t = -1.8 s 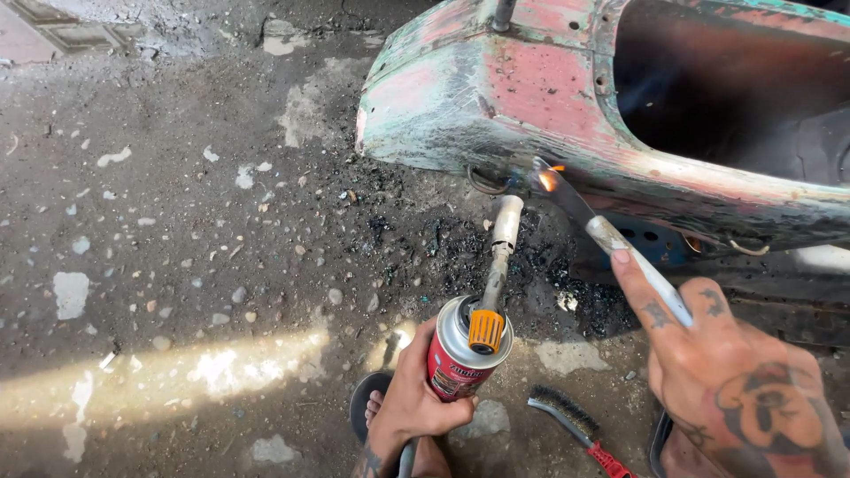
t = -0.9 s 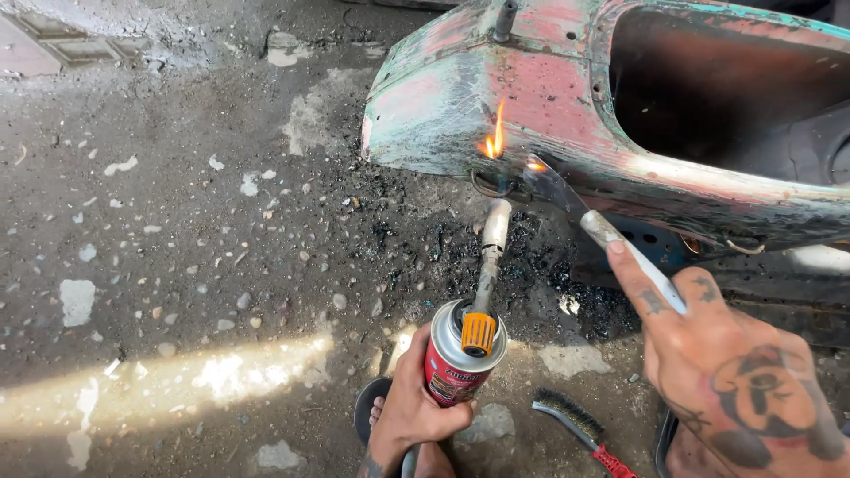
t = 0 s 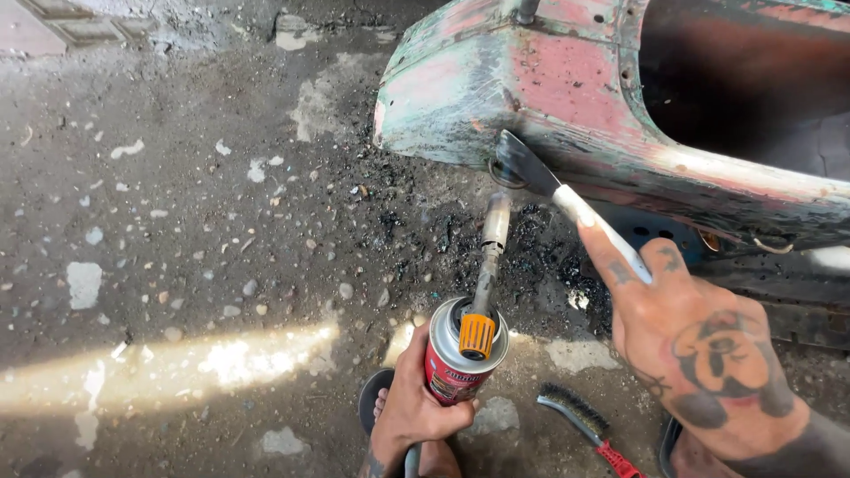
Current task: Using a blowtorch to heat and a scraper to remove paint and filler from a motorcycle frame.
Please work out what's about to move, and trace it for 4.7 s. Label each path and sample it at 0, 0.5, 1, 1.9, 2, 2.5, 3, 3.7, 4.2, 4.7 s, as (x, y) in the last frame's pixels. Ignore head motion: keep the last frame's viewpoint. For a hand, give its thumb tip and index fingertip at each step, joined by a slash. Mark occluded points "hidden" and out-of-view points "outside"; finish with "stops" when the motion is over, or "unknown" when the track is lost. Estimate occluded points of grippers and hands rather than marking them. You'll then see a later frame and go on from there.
red gas canister blowtorch: (471, 332) (466, 312) (480, 318) (487, 331) (485, 332) (471, 330) (471, 330) (477, 324) (467, 326) (483, 328)
metal scraper with white handle: (574, 206) (640, 218) (665, 222) (608, 216) (606, 210) (583, 214) (585, 204) (610, 226) (587, 211) (666, 260)
left hand: (473, 400)/(453, 315) (466, 385)/(446, 300) (473, 391)/(456, 307) (475, 403)/(460, 316) (474, 404)/(458, 315) (466, 401)/(449, 316) (468, 398)/(449, 315) (475, 394)/(456, 314) (467, 394)/(452, 312) (489, 397)/(471, 307)
right hand: (625, 293)/(586, 226) (725, 291)/(689, 222) (763, 295)/(718, 236) (679, 323)/(644, 223) (680, 297)/(634, 216) (672, 299)/(628, 219) (656, 273)/(615, 210) (679, 300)/(641, 232) (654, 269)/(630, 216) unknown

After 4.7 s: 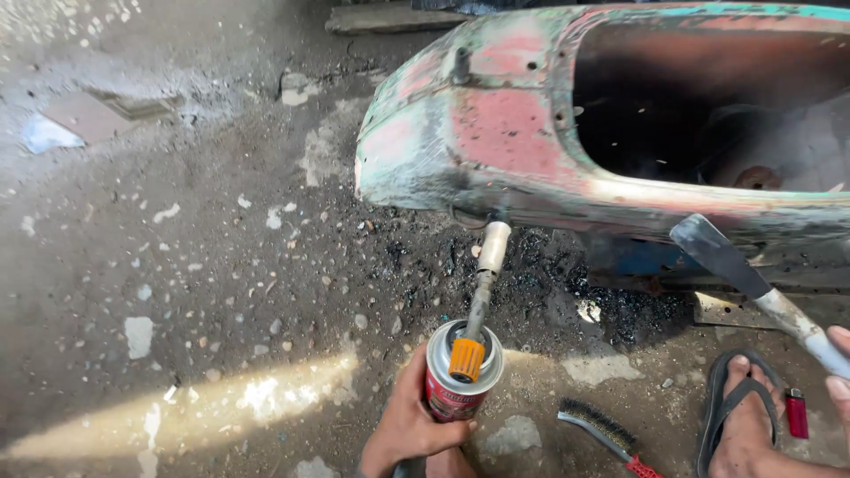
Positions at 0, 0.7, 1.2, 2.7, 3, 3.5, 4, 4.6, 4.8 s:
red gas canister blowtorch: (466, 353) (497, 377) (555, 382) (697, 386) (671, 379) (725, 365) (774, 341) (799, 319) (787, 324)
metal scraper with white handle: (640, 274) (756, 323) (798, 344) outside outside outside outside outside outside
left hand: (472, 420)/(455, 332) outside/(495, 373) outside/(547, 393) outside/(681, 394) (711, 468)/(667, 393) (748, 450)/(696, 355) (791, 440)/(749, 351) (781, 417)/(772, 332) (777, 415)/(766, 329)

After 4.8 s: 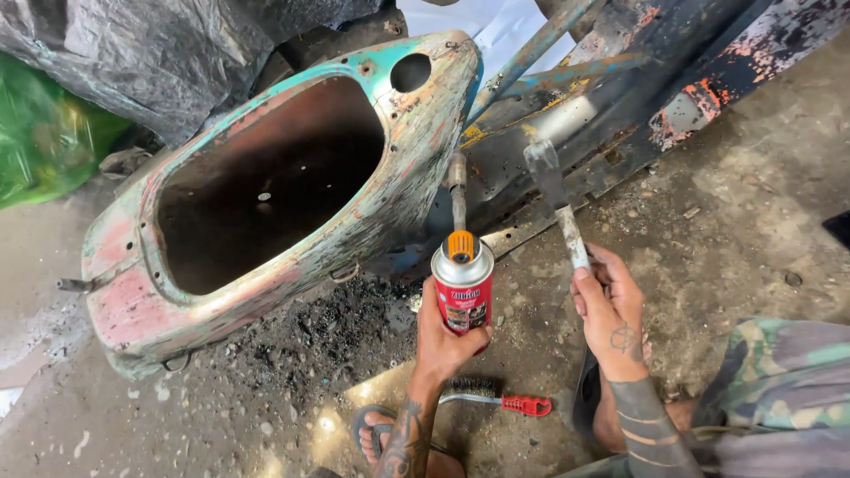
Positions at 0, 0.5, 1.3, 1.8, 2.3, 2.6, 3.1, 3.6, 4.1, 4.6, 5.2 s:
red gas canister blowtorch: (462, 263) (447, 292) (441, 322) (429, 324) (427, 326) (427, 326) (430, 329) (430, 327) (421, 336) (429, 330) (432, 331)
metal scraper with white handle: (567, 222) (528, 223) (476, 274) (442, 280) (434, 275) (439, 271) (442, 271) (443, 268) (443, 267) (447, 262) (446, 258)
left hand: (488, 334)/(455, 274) (482, 337)/(442, 291) (476, 367)/(438, 324) (462, 370)/(427, 324) (460, 373)/(427, 329) (460, 375)/(429, 327) (462, 375)/(433, 330) (468, 368)/(442, 329) (462, 374)/(434, 337) (468, 372)/(444, 332) (470, 377)/(434, 334)
right hand: (581, 272)/(581, 249) (549, 260)/(545, 240) (492, 309)/(486, 295) (457, 308)/(452, 290) (446, 301)/(440, 282) (457, 302)/(449, 281) (459, 297)/(451, 277) (460, 293)/(452, 271) (461, 293)/(456, 271) stops

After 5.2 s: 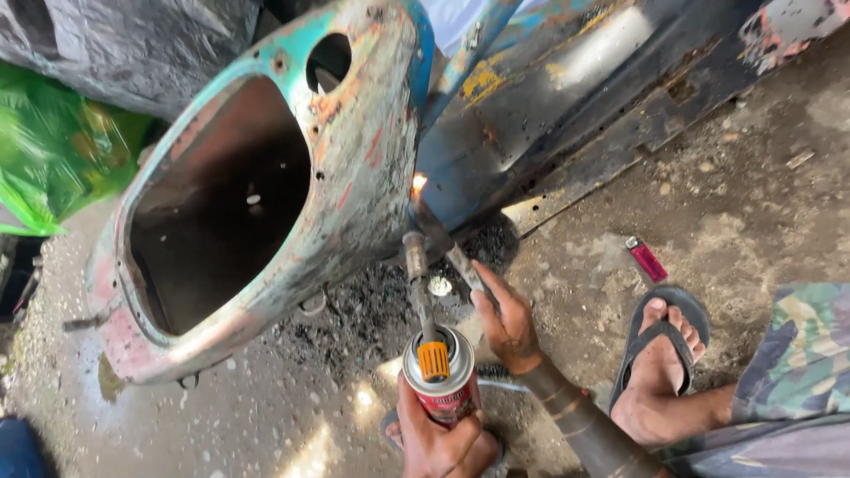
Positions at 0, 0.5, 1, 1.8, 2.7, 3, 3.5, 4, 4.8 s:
metal scraper with white handle: (460, 260) (455, 258) (460, 257) (463, 249) (466, 238) (466, 238) (471, 227) (472, 226) (476, 216)
right hand: (479, 299)/(477, 267) (478, 298)/(472, 266) (481, 291)/(477, 259) (485, 286)/(479, 255) (487, 279)/(485, 246) (486, 279)/(485, 245) (489, 271)/(489, 239) (488, 272)/(483, 240) (491, 262)/(489, 231)

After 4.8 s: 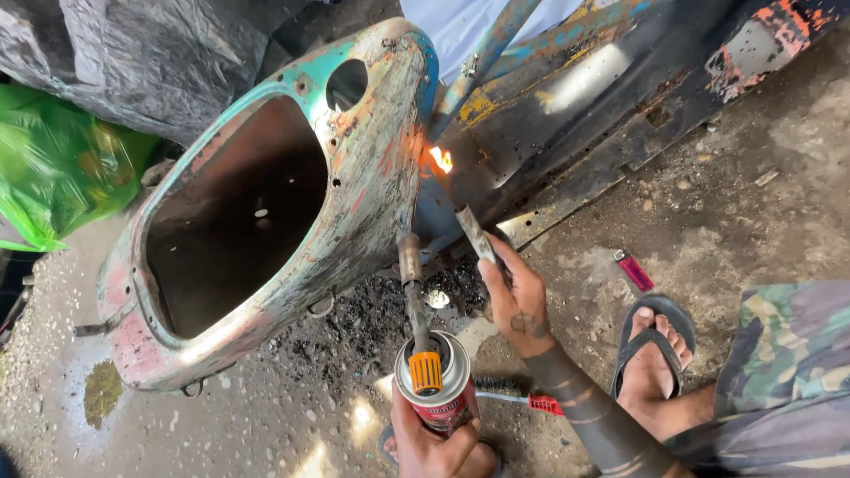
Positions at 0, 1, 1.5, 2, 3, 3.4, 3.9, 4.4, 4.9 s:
red gas canister blowtorch: (429, 366) (432, 367) (437, 357) (435, 336) (421, 329) (411, 337) (400, 346) (389, 355) (421, 336)
metal scraper with white handle: (470, 224) (469, 226) (467, 229) (468, 222) (465, 218) (453, 203) (451, 195) (452, 220) (468, 216)
left hand: (474, 420)/(430, 361) (477, 420)/(430, 357) (479, 419)/(423, 352) (474, 403)/(418, 348) (468, 393)/(418, 327) unknown
right hand: (485, 267)/(483, 239) (485, 263)/(484, 237) (486, 265)/(485, 239) (485, 265)/(481, 240) (482, 254)/(480, 226) (474, 243)/(470, 215) (476, 236)/(468, 200) (470, 254)/(471, 230) (486, 251)/(486, 222)

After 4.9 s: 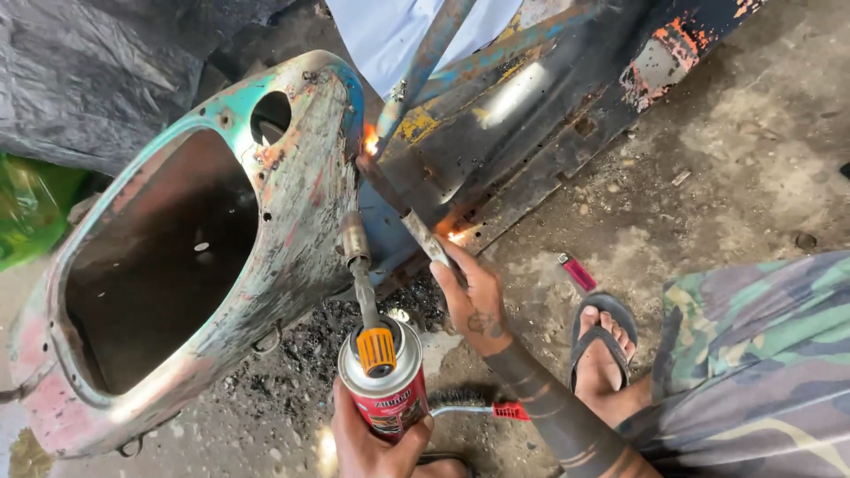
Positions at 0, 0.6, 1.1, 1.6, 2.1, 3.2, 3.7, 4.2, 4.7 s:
red gas canister blowtorch: (379, 353) (375, 340) (365, 336) (368, 329) (365, 321) (358, 316) (359, 326) (361, 336) (356, 335)
metal scraper with white handle: (418, 230) (421, 220) (419, 223) (417, 212) (420, 200) (426, 193) (419, 227) (414, 219) (412, 224)
left hand: (425, 416)/(380, 363) (425, 406)/(378, 363) (419, 402)/(362, 341) (422, 395)/(373, 347) (416, 389)/(367, 345) (411, 387)/(361, 341) (408, 397)/(359, 353) (406, 409)/(359, 368) (402, 415)/(354, 375)
right hand: (437, 263)/(437, 234) (440, 254)/(437, 228) (437, 255)/(434, 229) (437, 246)/(434, 219) (439, 239)/(439, 211) (450, 231)/(446, 204) (436, 261)/(438, 232) (430, 267)/(430, 240) (429, 276)/(433, 242)

